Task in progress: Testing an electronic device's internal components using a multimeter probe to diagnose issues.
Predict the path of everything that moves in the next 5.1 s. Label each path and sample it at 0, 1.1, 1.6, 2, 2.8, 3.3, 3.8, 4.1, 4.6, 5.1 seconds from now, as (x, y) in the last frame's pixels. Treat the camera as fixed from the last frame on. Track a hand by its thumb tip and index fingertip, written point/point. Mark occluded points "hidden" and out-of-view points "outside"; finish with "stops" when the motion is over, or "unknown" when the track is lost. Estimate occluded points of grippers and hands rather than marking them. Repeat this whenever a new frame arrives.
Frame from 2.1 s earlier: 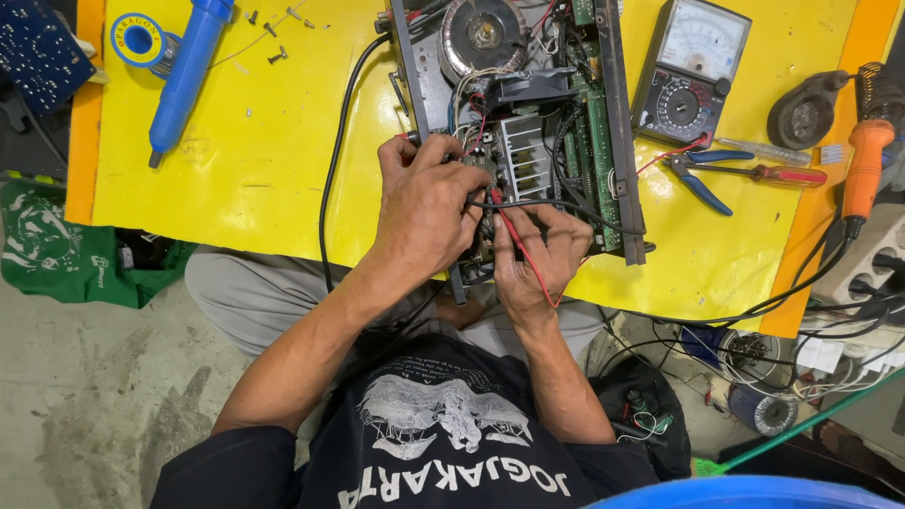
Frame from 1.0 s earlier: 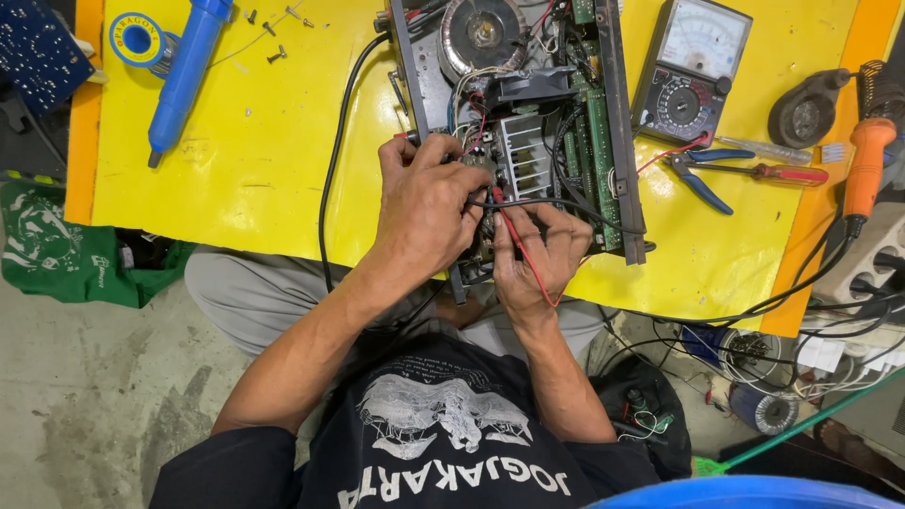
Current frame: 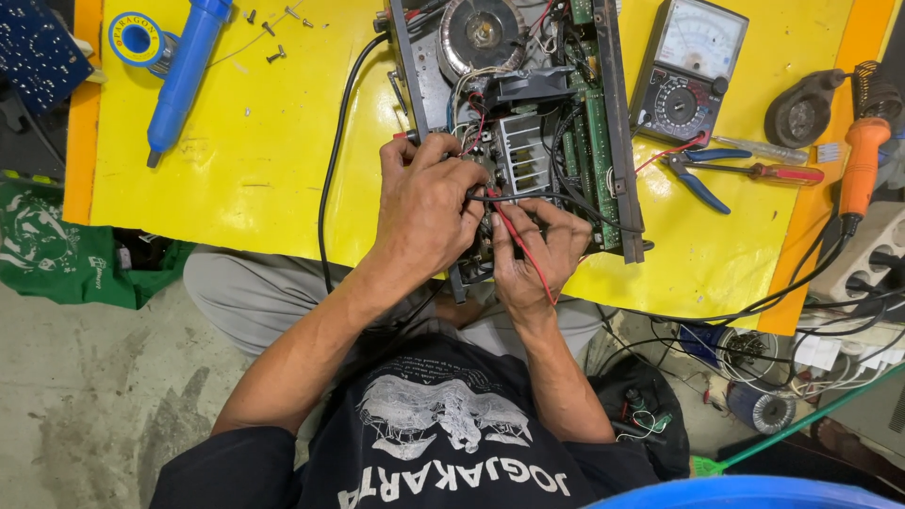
red multimeter probe: (506, 222) (507, 220) (517, 241) (515, 233) (514, 232) (514, 231) (516, 233) (513, 241) (520, 246) (520, 245)
left hand: (481, 194)/(485, 186) (479, 195)/(483, 187) (481, 200)/(488, 193) (479, 205)/(488, 199) (480, 203)/(489, 197) (477, 205)/(488, 200) (478, 204)/(488, 199) (480, 201)/(487, 199) (481, 213)/(486, 209) (477, 219)/(482, 215)
right hand: (497, 212)/(505, 204) (500, 212)/(505, 205) (509, 235)/(515, 230) (506, 226)/(510, 224) (502, 225)/(508, 221) (506, 224)/(509, 219) (506, 224)/(510, 221) (504, 239)/(511, 232) stops

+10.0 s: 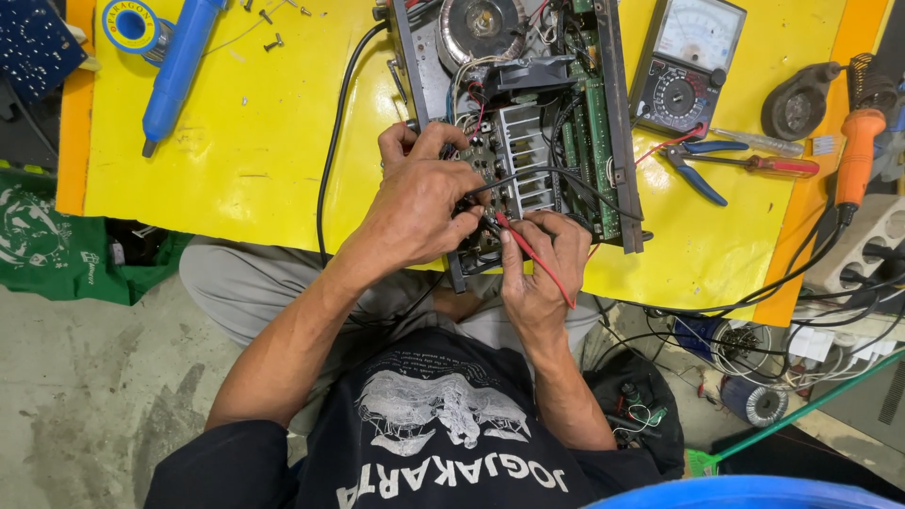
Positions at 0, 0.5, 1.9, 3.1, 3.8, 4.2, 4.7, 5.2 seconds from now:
red multimeter probe: (519, 240) (519, 241) (519, 247) (517, 244) (517, 244) (501, 261) stops
right hand: (507, 229)/(512, 224) (506, 231)/(512, 226) (508, 238)/(515, 231) (506, 236)/(515, 230) (505, 235)/(513, 231) (489, 256)/(495, 246) stops

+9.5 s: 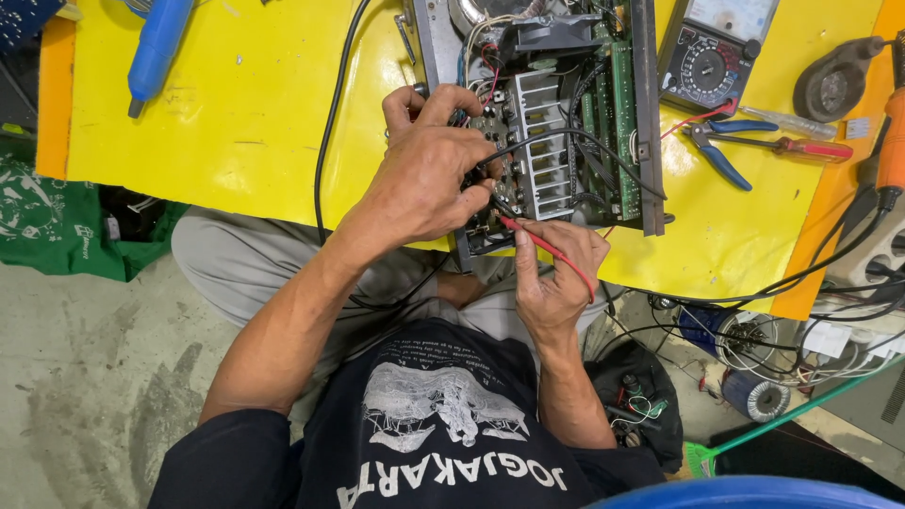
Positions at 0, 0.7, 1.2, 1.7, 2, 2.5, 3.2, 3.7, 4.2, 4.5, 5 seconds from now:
red multimeter probe: (529, 236) (518, 243) (517, 243) (531, 246) (541, 246) (531, 242) (534, 237) (529, 242) (540, 232) (538, 221) (533, 218)
left hand: (488, 190)/(476, 178) (489, 188)/(475, 177) (488, 188)/(476, 177) (489, 188)/(474, 179) (490, 188)/(480, 174) (487, 188)/(479, 178) (489, 187)/(479, 175) (486, 187)/(480, 176) (502, 188)/(502, 176) (502, 188)/(495, 172) (498, 190)/(489, 176)
right hand: (520, 232)/(525, 231) (509, 237)/(512, 234) (511, 238)/(511, 235) (527, 243)/(525, 240) (534, 241)/(537, 237) (526, 237)/(527, 233) (528, 235)/(529, 229) (520, 235)/(520, 231) (536, 234)/(542, 230) (527, 213)/(534, 209) (520, 210)/(528, 204)

